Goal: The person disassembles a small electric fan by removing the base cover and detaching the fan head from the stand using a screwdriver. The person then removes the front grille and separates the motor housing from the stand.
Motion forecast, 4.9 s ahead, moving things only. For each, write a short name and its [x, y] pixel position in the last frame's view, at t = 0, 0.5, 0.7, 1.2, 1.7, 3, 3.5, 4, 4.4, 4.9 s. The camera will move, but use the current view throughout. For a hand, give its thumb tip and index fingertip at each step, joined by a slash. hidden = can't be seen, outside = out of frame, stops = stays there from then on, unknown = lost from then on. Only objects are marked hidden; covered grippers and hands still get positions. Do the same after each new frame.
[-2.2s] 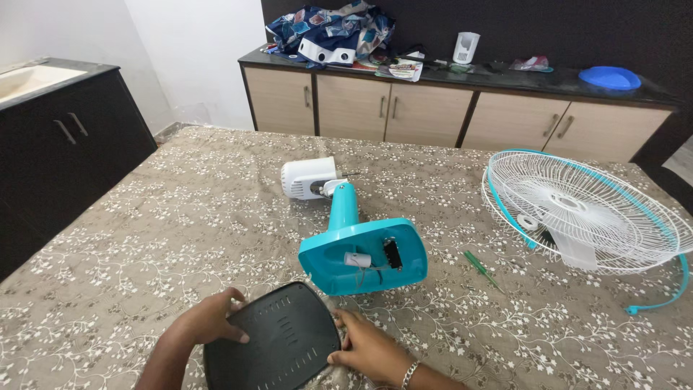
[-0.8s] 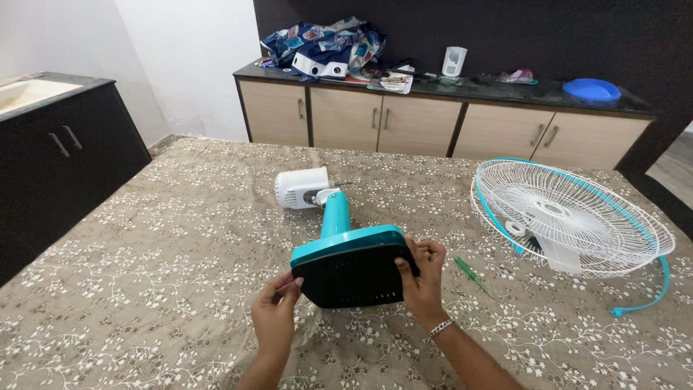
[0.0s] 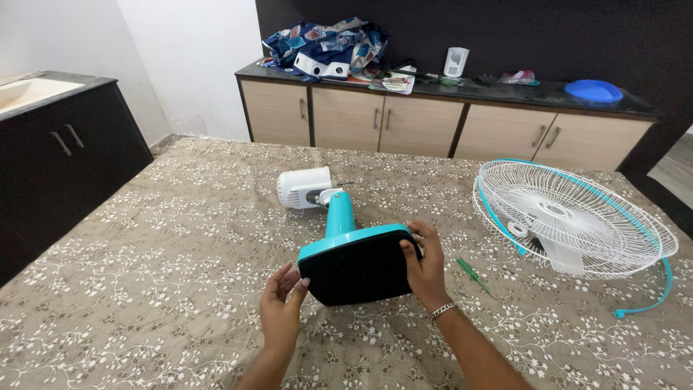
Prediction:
black fan base cover: [357, 269] [360, 269] [358, 270] [362, 269] [354, 271] [363, 256] [357, 267] [354, 271] [353, 272] [363, 275]
left hand: [304, 281]/[292, 266] [315, 289]/[307, 288] [314, 290]/[306, 290] [319, 290]/[307, 262] [309, 271]/[302, 248] [316, 240]/[310, 235] [313, 249]/[314, 242] [324, 262]/[303, 241] [320, 269]/[300, 249] [346, 267]/[313, 232]
right hand: [402, 242]/[410, 224] [408, 258]/[424, 252] [404, 257]/[421, 250] [412, 254]/[414, 233] [402, 262]/[407, 244] [426, 256]/[413, 242] [404, 263]/[403, 258] [404, 261]/[407, 239] [399, 253]/[399, 240] [416, 247]/[408, 242]

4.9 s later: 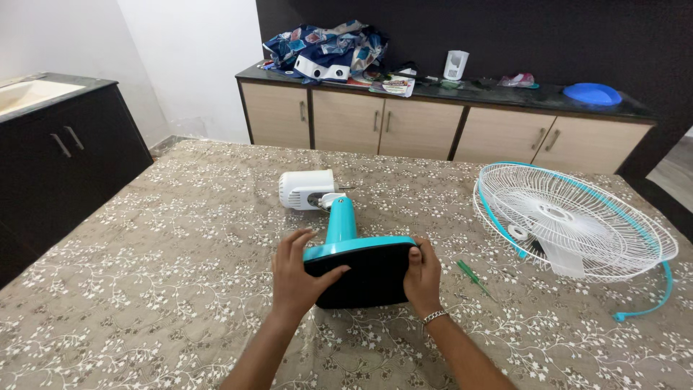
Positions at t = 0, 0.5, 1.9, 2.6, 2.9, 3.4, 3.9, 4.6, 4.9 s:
green screwdriver: [474, 278] [474, 278] [474, 278] [474, 278] [474, 278] [473, 277] [472, 276] [439, 288] [430, 291]
left hand: [344, 269]/[311, 234] [386, 283]/[377, 241] [387, 285]/[386, 236] [387, 284]/[384, 239] [387, 285]/[384, 240] [404, 265]/[406, 227] [407, 261]/[403, 240] [410, 258]/[412, 249] [409, 258]/[411, 250]
right hand: [413, 249]/[406, 244] [427, 245]/[404, 240] [426, 266]/[423, 260] [414, 261]/[411, 259] [413, 258]/[412, 259] [432, 251]/[438, 261] [464, 282]/[466, 277] [426, 295]/[440, 283] [411, 292]/[427, 281]

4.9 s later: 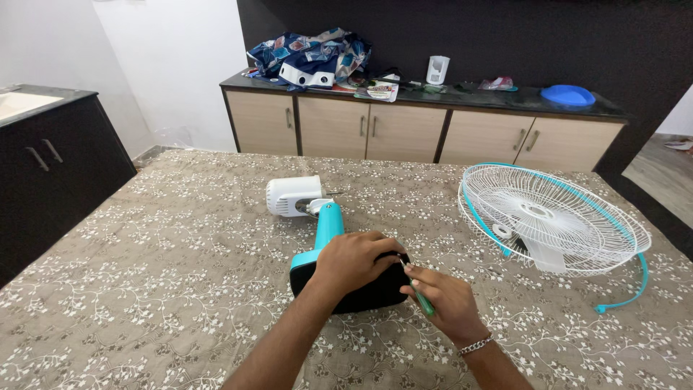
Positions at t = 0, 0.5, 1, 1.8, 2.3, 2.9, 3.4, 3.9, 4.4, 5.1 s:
green screwdriver: [418, 291] [416, 292] [411, 283] [404, 279] [403, 278] [403, 280] [405, 280] [402, 281] [404, 279] [408, 277]
right hand: [400, 294]/[415, 281] [400, 293]/[413, 283] [397, 303]/[400, 294] [392, 314]/[387, 309] [396, 310]/[388, 307] [397, 315]/[391, 310] [406, 316]/[397, 309] [409, 318]/[400, 313] [407, 317]/[396, 310] [407, 311]/[398, 302]

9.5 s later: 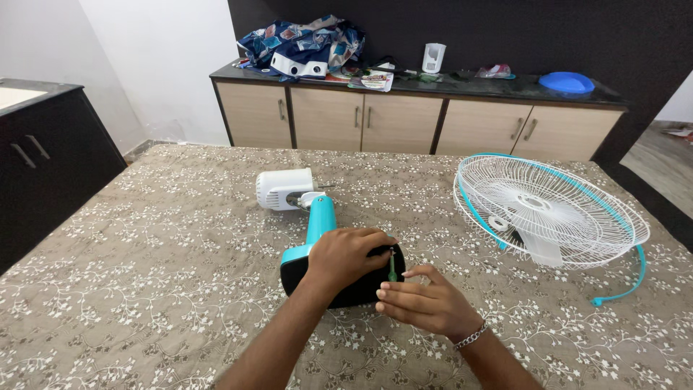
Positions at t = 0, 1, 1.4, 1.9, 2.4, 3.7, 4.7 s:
black fan base cover: [349, 283] [348, 283] [348, 283] [348, 284] [349, 284] [340, 272] [339, 270]
green screwdriver: [392, 275] [397, 270] [399, 275] [397, 277] [393, 279] [460, 274] [447, 275]
small silver screw: hidden hidden hidden [392, 250] hidden [380, 239] [380, 239]
left hand: [389, 256]/[391, 241] [389, 255]/[390, 241] [389, 254]/[388, 241] [392, 254]/[388, 243] [392, 253]/[390, 242] [300, 232]/[287, 212] [289, 280]/[279, 260]
right hand: [390, 311]/[377, 306] [397, 306]/[390, 297] [389, 307]/[385, 304] [393, 307]/[381, 304] [390, 311]/[382, 309] [439, 288]/[447, 284] [437, 283]/[444, 287]

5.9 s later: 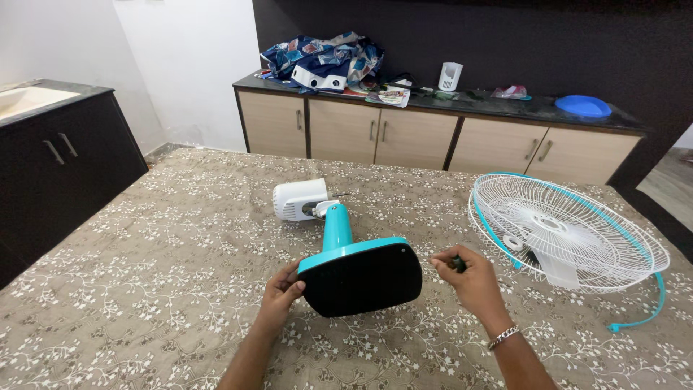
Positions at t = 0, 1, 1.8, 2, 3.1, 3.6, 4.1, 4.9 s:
green screwdriver: [458, 264] [321, 288] [324, 291] [338, 298] [312, 324] [311, 324] [298, 314] [294, 306]
small silver screw: [431, 259] [302, 286] stops
left hand: [302, 282]/[304, 259] [302, 290]/[301, 263] [303, 289]/[300, 263] [303, 288]/[296, 269] [298, 285]/[300, 278] stops
right hand: [434, 264]/[435, 263] [300, 288]/[301, 288] [301, 288]/[319, 287] [320, 287]/[319, 275] [309, 323]/[301, 314] [304, 321]/[301, 312] [298, 326]/[280, 332] [286, 346]/[272, 350]

